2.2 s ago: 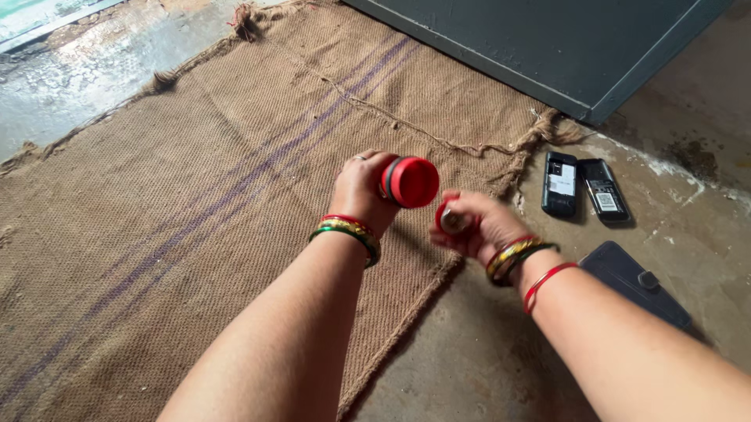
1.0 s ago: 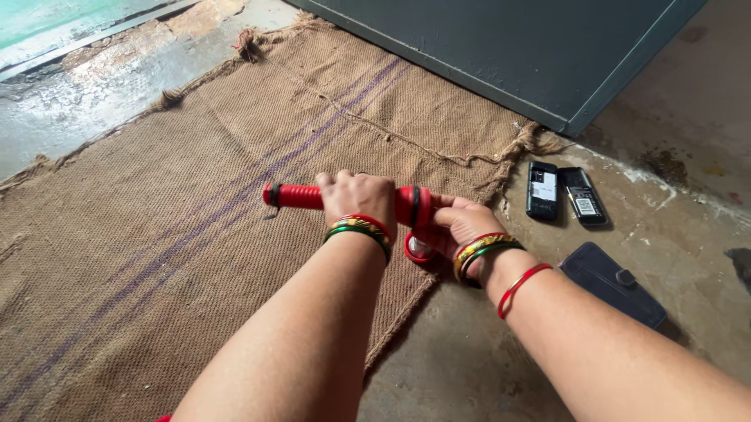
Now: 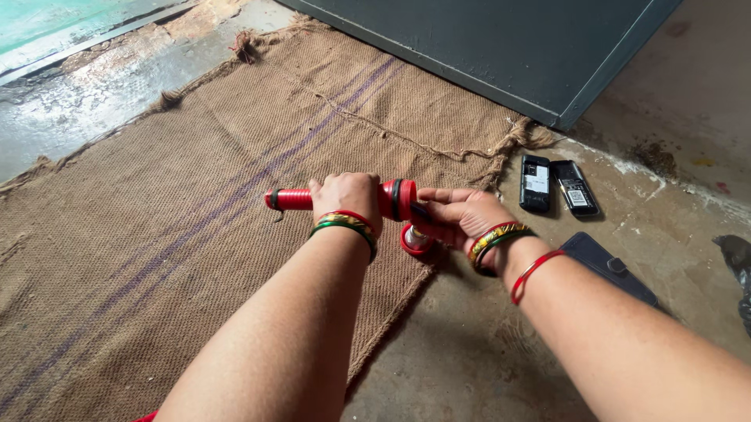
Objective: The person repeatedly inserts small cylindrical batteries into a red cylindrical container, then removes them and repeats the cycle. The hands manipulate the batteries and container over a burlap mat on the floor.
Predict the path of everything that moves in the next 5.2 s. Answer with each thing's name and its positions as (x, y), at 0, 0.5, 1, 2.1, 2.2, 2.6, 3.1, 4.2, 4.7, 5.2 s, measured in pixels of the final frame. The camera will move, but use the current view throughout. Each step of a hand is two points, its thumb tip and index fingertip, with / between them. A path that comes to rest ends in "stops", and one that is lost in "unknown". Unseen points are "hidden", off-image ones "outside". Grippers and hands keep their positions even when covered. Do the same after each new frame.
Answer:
red flashlight body: (343, 199) (396, 196) (396, 202) (343, 199) (356, 192) (341, 205) (349, 198) (384, 198) (371, 188) (388, 207)
blue AA battery: (420, 213) (453, 193) (442, 198) (447, 239) (451, 241) (447, 248) (436, 247) (454, 240) (459, 237) (460, 248)
blue AA battery: hidden hidden hidden hidden hidden (415, 223) hidden (441, 218) stops
left hand: (365, 210)/(374, 198) (418, 208)/(420, 168) (420, 213)/(422, 176) (380, 210)/(382, 203) (390, 208)/(392, 198) (367, 217)/(374, 203) (377, 215)/(388, 205) (400, 212)/(388, 189) (393, 215)/(375, 181) (402, 208)/(409, 180)
right hand: (435, 203)/(423, 194) (458, 197)/(441, 173) (444, 194)/(429, 174) (437, 206)/(422, 202) (439, 207)/(424, 203) (427, 225)/(414, 210) (426, 217)/(417, 217) (453, 214)/(436, 205) (452, 203)/(435, 197) (449, 207)/(434, 198)

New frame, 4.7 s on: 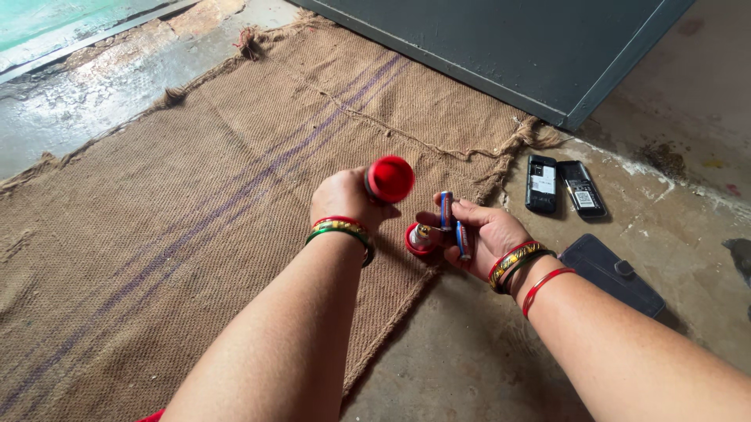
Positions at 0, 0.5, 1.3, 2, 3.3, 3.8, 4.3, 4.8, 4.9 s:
red flashlight body: (375, 190) (393, 209) (346, 197) (332, 192) (371, 202) (380, 190) (391, 194) (378, 191) (379, 188)
blue AA battery: (464, 240) (465, 251) (464, 256) (457, 258) hidden hidden hidden hidden hidden
blue AA battery: (446, 211) (446, 216) (456, 248) (457, 226) (466, 175) hidden hidden hidden hidden
blue AA battery: hidden hidden hidden (422, 222) (427, 174) (390, 179) hidden hidden hidden
left hand: (398, 217)/(380, 183) (407, 211)/(415, 182) (371, 215)/(377, 207) (360, 203)/(369, 196) (383, 224)/(377, 193) (398, 222)/(388, 178) (412, 228)/(402, 190) (404, 200)/(391, 177) (401, 203)/(387, 174)
right hand: (458, 206)/(440, 199) (454, 210)/(439, 201) (439, 219)/(423, 209) (430, 225)/(418, 211) (432, 177)/(432, 162) (397, 187)/(394, 174) (410, 188)/(398, 178) (390, 190)/(384, 179) (394, 185)/(389, 176)

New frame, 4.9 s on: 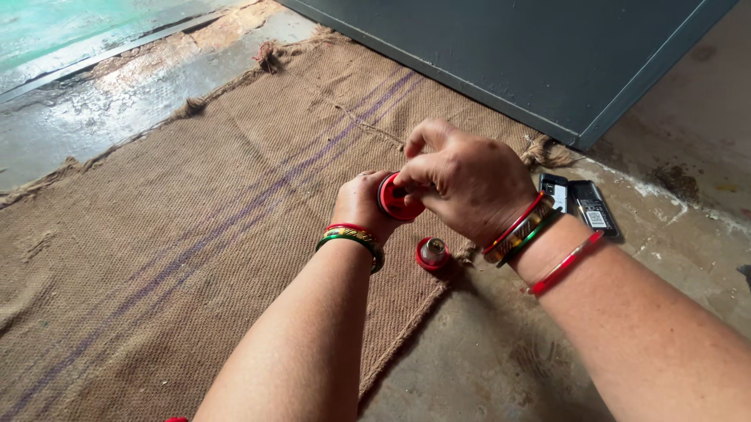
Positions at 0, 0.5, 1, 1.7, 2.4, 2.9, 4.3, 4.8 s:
red flashlight body: (393, 198) (398, 204) (400, 207) (403, 209) (400, 208) (401, 208) (403, 250) (401, 206)
blue AA battery: hidden hidden hidden hidden (459, 249) (471, 243) (472, 197) hidden
blue AA battery: hidden hidden hidden (485, 209) (462, 217) (448, 209) (420, 179) (411, 171)
left hand: (414, 213)/(401, 185) (430, 227)/(412, 201) (427, 231)/(414, 205) (422, 235)/(411, 196) (415, 240)/(403, 205) (415, 243)/(406, 204) (407, 257)/(419, 237) (421, 238)/(408, 207)
right hand: (411, 196)/(407, 187) (413, 202)/(402, 191) (414, 206)/(408, 196) (471, 177)/(463, 175) (450, 222)/(440, 204) (453, 197)/(436, 199) (430, 170)/(418, 161) (425, 176)/(421, 177)

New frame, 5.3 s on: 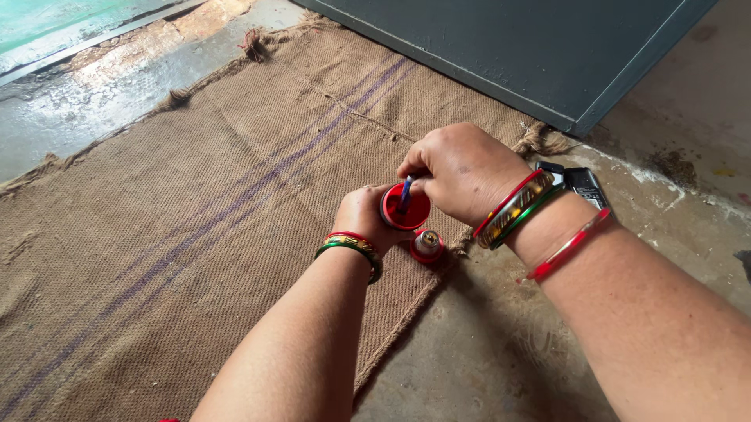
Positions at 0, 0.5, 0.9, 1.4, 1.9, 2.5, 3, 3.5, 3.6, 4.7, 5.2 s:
blue AA battery: hidden hidden hidden hidden hidden (443, 206) (432, 202) (435, 190) (435, 190) (432, 183) (399, 199)
right hand: (409, 190)/(402, 176) (404, 203)/(406, 197) (398, 203)/(398, 197) (402, 200)/(402, 197) (395, 198)/(394, 191) (454, 215)/(433, 172) (435, 210)/(425, 159) (446, 183)/(441, 156) (444, 181)/(440, 155) (434, 187)/(444, 148) (408, 194)/(393, 183)

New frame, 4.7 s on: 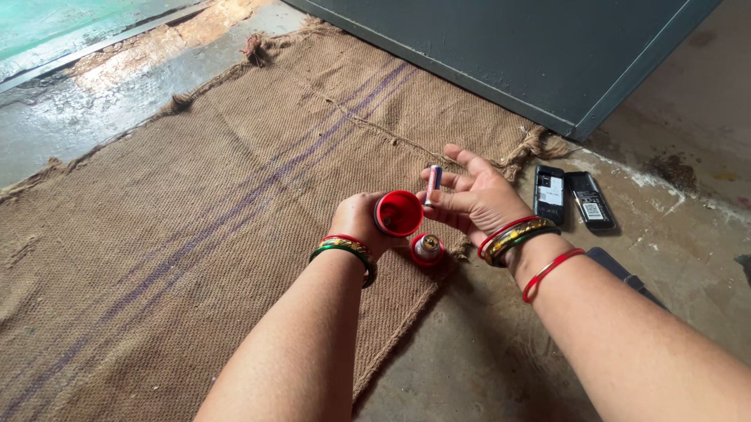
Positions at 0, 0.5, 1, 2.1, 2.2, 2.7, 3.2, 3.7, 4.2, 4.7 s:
red flashlight body: (392, 216) (389, 214) (385, 215) (384, 211) (385, 210) (385, 209) (396, 203) (401, 203) (392, 202) (387, 208)
blue AA battery: (433, 186) (400, 202) hidden hidden hidden hidden hidden hidden hidden hidden
left hand: (410, 245)/(401, 211) (406, 245)/(398, 208) (408, 241)/(395, 214) (408, 239)/(400, 207) (409, 239)/(403, 204) (409, 237)/(403, 206) (417, 237)/(411, 200) (417, 220)/(405, 200) (395, 202)/(396, 183) (390, 207)/(396, 184)
right hand: (436, 190)/(445, 151) (410, 197)/(395, 186) (397, 203)/(394, 209) (386, 208)/(390, 200) (384, 210)/(388, 197) (392, 209)/(386, 198) (402, 201)/(409, 191) (412, 198)/(410, 185) (423, 204)/(408, 185) (410, 206)/(408, 200)

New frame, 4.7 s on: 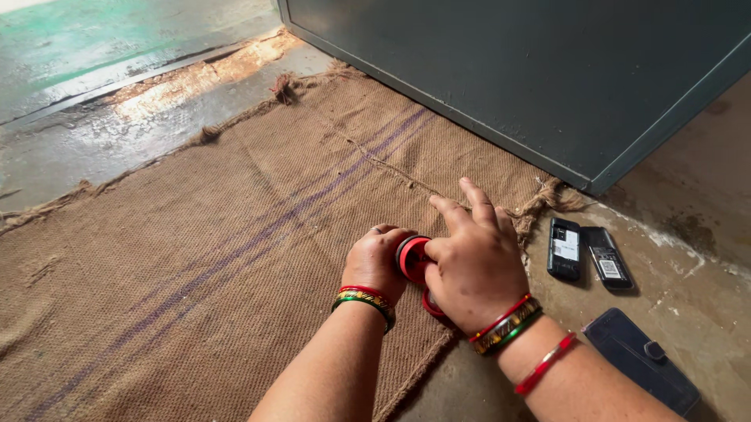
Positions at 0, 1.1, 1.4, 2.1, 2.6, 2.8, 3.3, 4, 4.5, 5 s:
red flashlight body: (406, 258) (403, 267) (404, 264) (395, 255) (402, 249) (391, 258) (369, 271) (382, 280) (401, 254) (376, 266)
red flashlight head with reflector: (432, 305) (432, 305) (432, 305) (432, 305) (449, 280) (458, 265) (444, 262) (455, 276) (459, 266) (463, 289)
left hand: (409, 257)/(416, 235) (415, 270)/(417, 249) (413, 272)/(413, 249) (416, 274)/(403, 244) (410, 266)/(405, 241) (400, 270)/(399, 251) (388, 281)/(392, 266) (411, 289)/(410, 273) (408, 275)/(416, 256) (408, 278)/(412, 267)
right hand: (432, 263)/(430, 257) (432, 262)/(432, 264) (432, 261)/(431, 261) (456, 243)/(451, 226) (441, 301)/(447, 269) (442, 277)/(444, 250) (446, 296)/(442, 242) (441, 294)/(434, 246) (440, 278)/(436, 235) (458, 246)/(449, 285)

